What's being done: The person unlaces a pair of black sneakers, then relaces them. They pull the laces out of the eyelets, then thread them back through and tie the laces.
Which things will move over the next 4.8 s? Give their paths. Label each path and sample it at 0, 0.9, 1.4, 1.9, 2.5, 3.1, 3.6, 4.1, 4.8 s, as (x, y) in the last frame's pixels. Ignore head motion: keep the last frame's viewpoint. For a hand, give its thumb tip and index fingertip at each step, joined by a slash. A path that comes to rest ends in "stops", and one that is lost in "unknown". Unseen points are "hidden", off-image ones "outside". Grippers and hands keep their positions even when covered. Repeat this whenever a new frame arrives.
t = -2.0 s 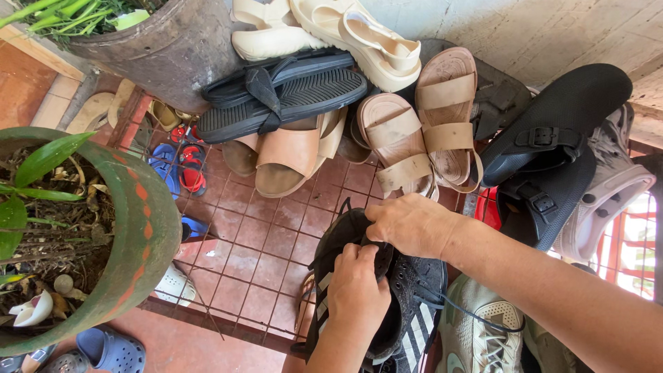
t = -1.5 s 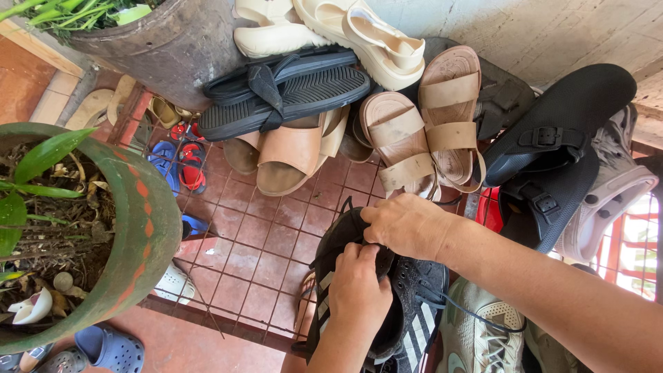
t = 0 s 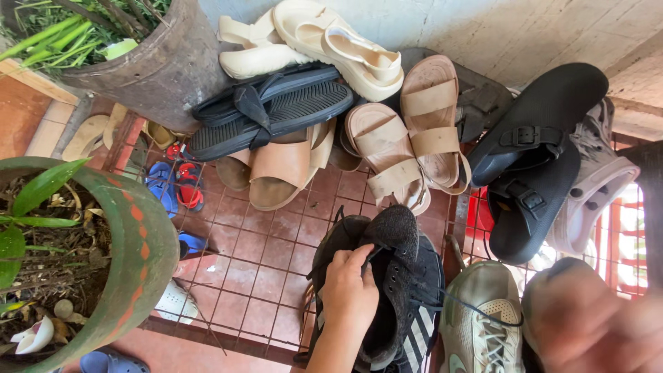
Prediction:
black knit sneaker: (394, 282) (395, 282) (402, 287) (396, 293) (396, 293) (386, 275) (384, 274) (382, 278) (383, 261)
black shoelace: (456, 300) (386, 302) (424, 269) (480, 267) (454, 238) (430, 228) (429, 226) (426, 230) (420, 226)
left hand: (367, 267)/(369, 247) (369, 265)/(357, 236) (387, 279)/(383, 234) (415, 229)/(423, 219) (464, 224)/(467, 193) (385, 266)/(387, 253) (385, 262)/(388, 243) (381, 262)/(384, 252) (355, 339)/(367, 341)
right hand: (458, 304)/(453, 293) outside/(399, 371) (425, 279)/(426, 255) (571, 336)/(553, 305) (444, 274)/(434, 272) (399, 249)/(400, 253) (400, 245)/(400, 251) (397, 267)/(395, 261) (398, 269)/(399, 250)

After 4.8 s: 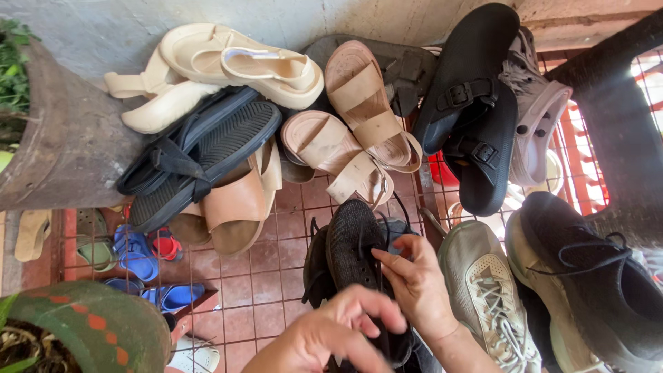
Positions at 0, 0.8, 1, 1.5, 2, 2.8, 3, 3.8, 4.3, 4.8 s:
black knit sneaker: (365, 271) (374, 292) (382, 286) (386, 292) (386, 297) (372, 293) (368, 297) (352, 286) (355, 301) (355, 301)
black shoelace: (381, 238) (386, 313) outside (376, 330) (355, 275) (342, 281) (349, 290) (362, 277) (436, 237) (391, 198)
left hand: outside (376, 324)/(362, 288) (392, 292)/(362, 265) (370, 283)/(371, 260) (377, 266)/(378, 265) (360, 276)/(375, 260) (362, 276)/(380, 251) (411, 309)/(403, 313) (454, 203)/(454, 194) (364, 292)/(375, 280)
right hand: (383, 271)/(377, 252) (395, 325)/(390, 314) outside outside (405, 272)/(402, 263) (374, 283)/(374, 275) (376, 300)/(375, 290) (404, 316)/(396, 304) (441, 254)/(429, 272) (477, 112)/(442, 116)

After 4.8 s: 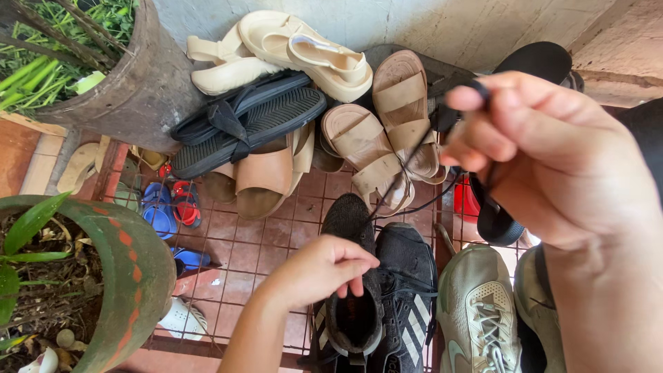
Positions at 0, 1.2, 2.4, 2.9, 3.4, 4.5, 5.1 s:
black knit sneaker: (352, 278) (352, 278) (355, 259) (360, 267) (358, 265) (363, 288) (353, 265)
black shoelace: (414, 161) (367, 110) (371, 173) (374, 184) (342, 200) (292, 224) (388, 214)
left hand: (365, 267)/(377, 262) (363, 212)/(331, 143) (356, 263)/(354, 255) (365, 261)/(362, 247) (360, 256)/(358, 254) (473, 189)/(493, 162) (347, 234)/(344, 233)
right hand: (506, 95)/(474, 94) (432, 107)/(411, 88) (373, 246)/(369, 243) (379, 248)/(378, 254) (364, 278)/(378, 235) (405, 237)/(391, 233) (358, 247)/(354, 216)

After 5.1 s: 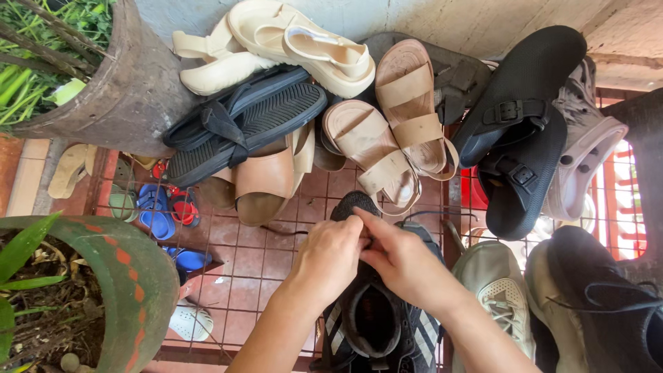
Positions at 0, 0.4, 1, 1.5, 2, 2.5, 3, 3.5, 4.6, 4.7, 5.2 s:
black knit sneaker: (365, 275) (361, 268) (365, 270) (361, 267) (366, 266) (364, 267) (363, 265) (365, 265) (370, 264) stops
black shoelace: (399, 220) (299, 245) (359, 224) (341, 238) (339, 228) (328, 225) (404, 236) hidden (383, 249) stops
left hand: (357, 241)/(353, 240) (279, 261)/(278, 257) (341, 278)/(344, 277) (352, 249)/(350, 245) (358, 246)/(356, 251) (360, 248)/(357, 252) (359, 284)/(352, 243) (350, 280)/(344, 245) (367, 254)/(357, 251) (367, 249)/(358, 251) (372, 256)/(365, 241)
right hand: (370, 257)/(364, 223) (374, 227)/(368, 209) (393, 171)/(389, 162) (374, 268)/(374, 251) (379, 272)/(373, 253) (372, 264)/(370, 249) (463, 232)/(457, 239) unknown

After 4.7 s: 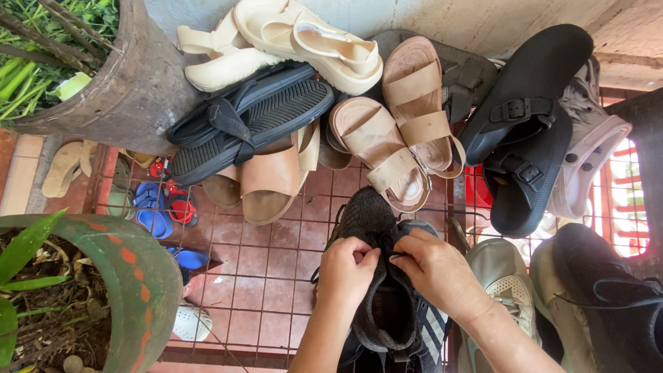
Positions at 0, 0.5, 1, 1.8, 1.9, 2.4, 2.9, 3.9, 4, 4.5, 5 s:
black knit sneaker: (381, 267) (386, 267) (380, 266) (383, 266) (383, 267) (385, 267) (377, 262) (376, 266) (376, 266) (376, 266) (366, 258)
black shoelace: (394, 252) (398, 252) (419, 234) (390, 238) (390, 238) (388, 252) (363, 285) (410, 257) (424, 237) (424, 312) (393, 211)
left hand: (377, 251)/(368, 253) (382, 258)/(375, 243) (365, 273)/(375, 268) (388, 271)/(385, 250) (391, 271)/(388, 250) (387, 275)/(382, 269) (237, 334)/(241, 337) (408, 267)/(398, 239) (395, 251)/(392, 240) (363, 269)/(350, 254) (434, 332)/(409, 317)
right hand: (396, 260)/(400, 252) (399, 263)/(403, 257) (440, 254)/(434, 239) (407, 260)/(402, 254) (408, 261)/(402, 256) (397, 280)/(406, 236) (393, 271)/(418, 227) (420, 227)/(437, 258) (470, 209)/(482, 243) (583, 188)/(565, 191) (385, 235)/(385, 238)

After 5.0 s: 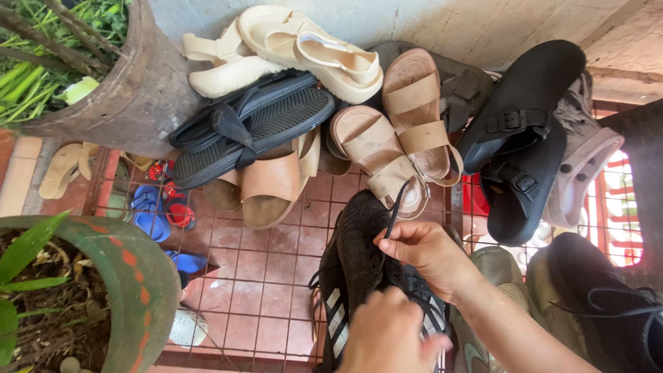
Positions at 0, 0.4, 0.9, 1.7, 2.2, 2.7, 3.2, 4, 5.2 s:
black knit sneaker: (368, 264) (371, 272) (367, 273) (364, 265) (375, 268) (379, 266) (380, 260) (376, 276) (368, 266)
black shoelace: (394, 218) (383, 212) (368, 209) (368, 234) (426, 238) (400, 292) (445, 282) (359, 236) (339, 232)
left hand: (434, 339)/(409, 324) (381, 293)/(364, 269) (377, 291)/(362, 266) (361, 283)/(351, 262) (367, 280)/(356, 252) (371, 271)/(355, 254) (397, 280)/(399, 272) (369, 290)/(363, 280) (363, 286)/(357, 269)
right hand: (385, 242)/(386, 245) (375, 252)/(378, 246) (360, 254)/(367, 247) (373, 281)/(372, 275) (624, 208)/(604, 202) (417, 305)/(424, 296) (533, 288)/(513, 300) (360, 258)/(362, 249) (375, 288)/(373, 269)

